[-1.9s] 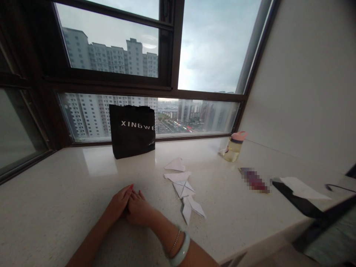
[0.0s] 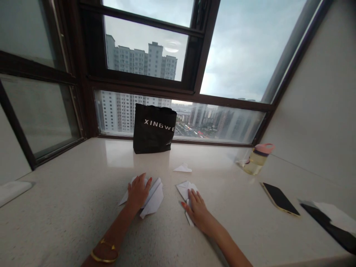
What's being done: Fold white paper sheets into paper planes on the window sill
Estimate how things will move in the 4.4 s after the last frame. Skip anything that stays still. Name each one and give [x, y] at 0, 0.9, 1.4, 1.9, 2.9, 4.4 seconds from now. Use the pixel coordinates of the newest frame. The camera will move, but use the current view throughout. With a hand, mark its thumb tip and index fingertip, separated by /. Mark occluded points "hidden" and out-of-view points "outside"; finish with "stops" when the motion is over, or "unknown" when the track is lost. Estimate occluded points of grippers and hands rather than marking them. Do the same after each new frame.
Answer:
white two-winged folded paper: [188, 214] [159, 198] stops
white square folded paper: [186, 190] [161, 186] hidden hidden hidden hidden
white triangular folded paper: [183, 168] [171, 174] hidden hidden hidden hidden
left hand: [150, 180]/[146, 175] [147, 177]/[147, 173] [153, 174]/[153, 170] [139, 186]/[136, 178] [153, 168]/[152, 161] [145, 179]/[144, 174]
right hand: [183, 204]/[186, 192] [170, 174]/[172, 175] [157, 177]/[155, 171] [170, 177]/[167, 174] [157, 171]/[155, 163] [167, 176]/[167, 173]

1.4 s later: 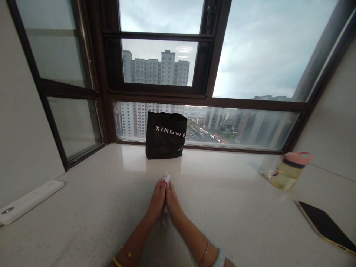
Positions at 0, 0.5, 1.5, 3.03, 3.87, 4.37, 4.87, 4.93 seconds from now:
left hand: [163, 183]/[163, 178] [149, 193]/[147, 185] [162, 176]/[162, 169] [155, 187]/[154, 181] [144, 192]/[144, 187] [160, 174]/[157, 167] [173, 233]/[164, 197] [170, 223]/[161, 192]
right hand: [166, 185]/[165, 180] [180, 187]/[178, 183] [166, 179]/[165, 171] [177, 185]/[177, 182] [184, 196]/[185, 191] [175, 174]/[172, 170] [174, 184]/[172, 185] [174, 185]/[171, 186]

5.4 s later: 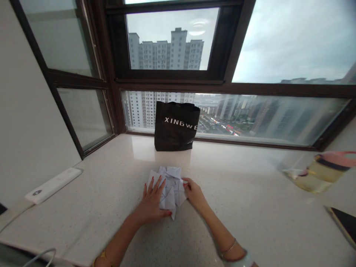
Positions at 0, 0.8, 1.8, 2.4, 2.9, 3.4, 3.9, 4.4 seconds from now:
white triangular folded paper: hidden [124, 181] [124, 181] [124, 181] [124, 181] [124, 181] [130, 175] [123, 162]
left hand: [174, 216]/[166, 181] [180, 184]/[178, 178] [181, 186]/[181, 178] [182, 192]/[184, 181] [182, 192]/[184, 181] [181, 189]/[184, 182] [133, 180]/[127, 169] [122, 164]/[125, 162]
right hand: [187, 184]/[182, 180] [193, 183]/[189, 177] [184, 188]/[181, 179] [186, 192]/[179, 182] stops

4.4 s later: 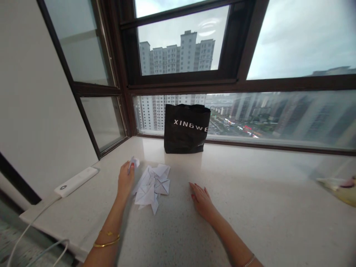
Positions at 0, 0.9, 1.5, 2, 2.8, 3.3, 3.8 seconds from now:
white triangular folded paper: [134, 163] [192, 192] [197, 187] [200, 184] [217, 181] [197, 186] [196, 187]
white triangular folded paper: hidden hidden [162, 158] [196, 173] hidden hidden hidden
left hand: [133, 165]/[135, 163] [189, 206]/[187, 189] [161, 164]/[161, 167] [189, 181]/[193, 184] [179, 176]/[177, 178] [185, 182]/[186, 177] [184, 180]/[187, 178]
right hand: [195, 195]/[188, 184] [193, 190]/[191, 186] [199, 184]/[199, 183] [201, 181]/[199, 180] [213, 177]/[213, 179] [198, 184]/[201, 184] [197, 186]/[200, 185]

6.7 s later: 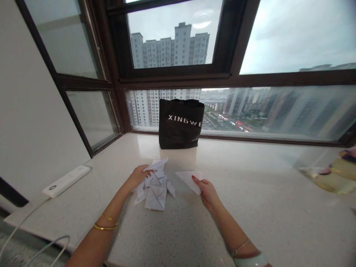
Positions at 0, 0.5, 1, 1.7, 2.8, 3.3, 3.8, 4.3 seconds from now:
white triangular folded paper: hidden hidden hidden hidden hidden [160, 177] [165, 174] [172, 158]
left hand: [148, 173]/[153, 173] [141, 180]/[147, 172] unknown

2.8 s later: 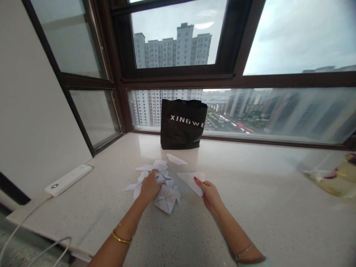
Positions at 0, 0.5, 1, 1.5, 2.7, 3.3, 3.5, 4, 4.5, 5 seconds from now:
white triangular folded paper: [192, 181] [192, 181] [192, 182] [194, 179] [192, 179] [191, 181] [192, 182] [192, 182] [198, 179] [216, 169]
white triangular folded paper: hidden [162, 178] [167, 175] [174, 159] [190, 176] hidden hidden hidden hidden hidden
left hand: [161, 184]/[158, 173] [139, 169]/[139, 165] [164, 183]/[159, 181] [172, 168]/[171, 168] [180, 183]/[181, 171] [185, 189]/[186, 176] [184, 185]/[187, 178] [183, 183]/[186, 178] [183, 182]/[186, 182] [171, 178]/[176, 180]
right hand: [195, 179]/[195, 184] [194, 179]/[194, 183] [194, 179]/[194, 184] [197, 177]/[196, 181] [197, 177]/[197, 179] [194, 179]/[193, 179] [193, 180]/[193, 179] [195, 179]/[193, 181] [203, 176]/[205, 182] [222, 169]/[225, 169]

